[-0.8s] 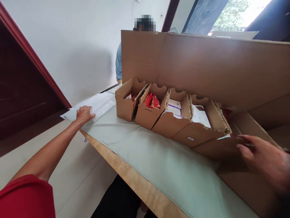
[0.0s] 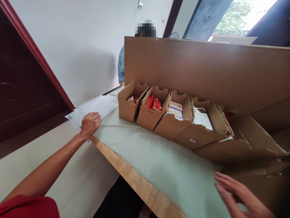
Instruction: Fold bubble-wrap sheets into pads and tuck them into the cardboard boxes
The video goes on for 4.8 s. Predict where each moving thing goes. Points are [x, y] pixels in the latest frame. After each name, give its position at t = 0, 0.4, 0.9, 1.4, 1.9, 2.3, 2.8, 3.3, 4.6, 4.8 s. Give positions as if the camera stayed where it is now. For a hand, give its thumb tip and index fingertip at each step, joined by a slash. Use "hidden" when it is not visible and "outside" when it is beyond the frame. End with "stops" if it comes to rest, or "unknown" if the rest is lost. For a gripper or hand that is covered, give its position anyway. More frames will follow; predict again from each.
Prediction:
short bubble-wrap sheet: [91, 114] [132, 140] [196, 191] [199, 189] [188, 204] [194, 210] [186, 186] [181, 188] [180, 187] [186, 190]
left hand: [100, 118]/[102, 117] [136, 163]/[140, 158] [156, 184]/[159, 180] [178, 200]/[178, 195] [188, 200]/[172, 188] [174, 199]/[159, 180] [158, 184]/[154, 174] [161, 181]/[160, 179] [158, 174]/[157, 157] [160, 190]/[161, 172]
right hand: [204, 183]/[201, 179] [144, 160]/[143, 153] [226, 208]/[218, 197] outside outside [236, 209]/[227, 211] [228, 208]/[219, 197] [198, 217]/[195, 213] [217, 217]/[216, 203] outside

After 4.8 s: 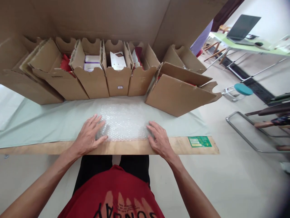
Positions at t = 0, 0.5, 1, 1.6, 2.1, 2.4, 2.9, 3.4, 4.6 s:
short bubble-wrap sheet: [125, 122] [124, 123] [127, 126] [127, 125] [126, 129] [125, 132] [123, 124] [123, 123] [120, 128]
left hand: [107, 135]/[106, 123] [108, 140]/[111, 129] [107, 126]/[107, 127] [107, 123]/[103, 119] [106, 116]/[106, 115] [119, 115]/[123, 111] [116, 141]/[120, 130] [114, 134]/[114, 122] [113, 131]/[111, 124]
right hand: [149, 136]/[144, 127] [146, 136]/[142, 138] [147, 132]/[147, 125] [147, 124]/[148, 117] [143, 137]/[142, 126] [132, 148]/[129, 140] [132, 134]/[129, 132] [127, 137]/[131, 121] [124, 135]/[119, 131]

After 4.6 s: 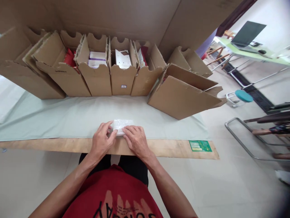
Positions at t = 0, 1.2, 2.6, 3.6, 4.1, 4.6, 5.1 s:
short bubble-wrap sheet: [121, 127] outside [203, 100] [182, 137] [182, 137] [182, 137] hidden
cardboard box with red and yellow snack bag: [184, 94] [188, 95] [190, 93] [174, 113] [162, 121] [153, 122] [189, 132]
left hand: [115, 130]/[113, 123] [185, 93]/[191, 91] [178, 102]/[186, 103] [149, 120]/[143, 109] [140, 124]/[135, 111] [132, 123]/[127, 108] [151, 84]/[157, 65]
right hand: [125, 135]/[121, 130] outside [199, 104]/[196, 106] [190, 129]/[190, 127] [177, 144]/[184, 135] unknown

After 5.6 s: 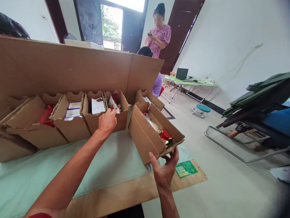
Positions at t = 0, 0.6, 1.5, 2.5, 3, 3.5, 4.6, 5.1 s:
cardboard box with red and yellow snack bag: [153, 134] [138, 116] [133, 107] [133, 107] [133, 107] hidden [130, 105] [130, 105]
cardboard box with red and white packet: [117, 110] [118, 111] [117, 110] [151, 145] [156, 127] [159, 127] [156, 124] [156, 124]
left hand: [112, 116]/[114, 114] [113, 120]/[115, 117] [101, 151]/[103, 142] [127, 165]/[125, 142] [129, 147]/[126, 131] unknown
right hand: [150, 152]/[174, 145] [133, 131]/[144, 123] [118, 118]/[116, 113] [161, 159]/[164, 152] [161, 142]/[164, 140] [160, 144]/[164, 141] unknown

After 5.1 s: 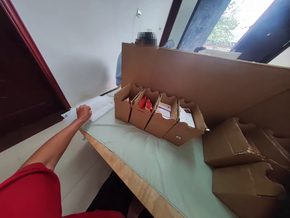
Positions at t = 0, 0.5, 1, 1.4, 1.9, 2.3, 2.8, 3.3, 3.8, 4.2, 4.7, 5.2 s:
long bubble-wrap sheet: [91, 110] [116, 167] [172, 187] [164, 178] [185, 217] [178, 207] [170, 197] [168, 195] [164, 194] [178, 209] [174, 199] [170, 195]
left hand: [91, 111]/[91, 110] [134, 154]/[127, 155] [178, 199]/[175, 189] [148, 180]/[153, 172] [159, 175]/[163, 166] [154, 157]/[149, 153] [164, 195]/[171, 182] [132, 193]/[144, 173] [129, 189]/[142, 181] [137, 184]/[135, 184] [146, 168]/[141, 164] [142, 167]/[135, 162]

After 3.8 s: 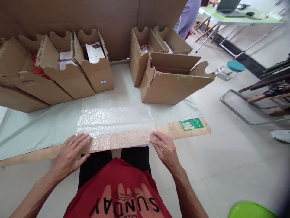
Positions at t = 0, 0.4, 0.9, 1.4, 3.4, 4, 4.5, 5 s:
long bubble-wrap sheet: [116, 128] [121, 129] [123, 125] [121, 125] [136, 126] [131, 119] [129, 109] [129, 109]
left hand: [88, 150]/[91, 137] [84, 144]/[85, 145] [89, 127]/[87, 127] [89, 128]/[83, 130] [120, 96]/[121, 99] [117, 143]/[130, 128] [120, 122]/[121, 115] [123, 130]/[126, 125]
right hand: [154, 142]/[150, 141] [166, 132]/[163, 132] [154, 123]/[158, 117] [153, 120]/[157, 116] [145, 150]/[148, 136] [142, 135]/[138, 135] [136, 118]/[138, 108] [136, 126]/[130, 125]

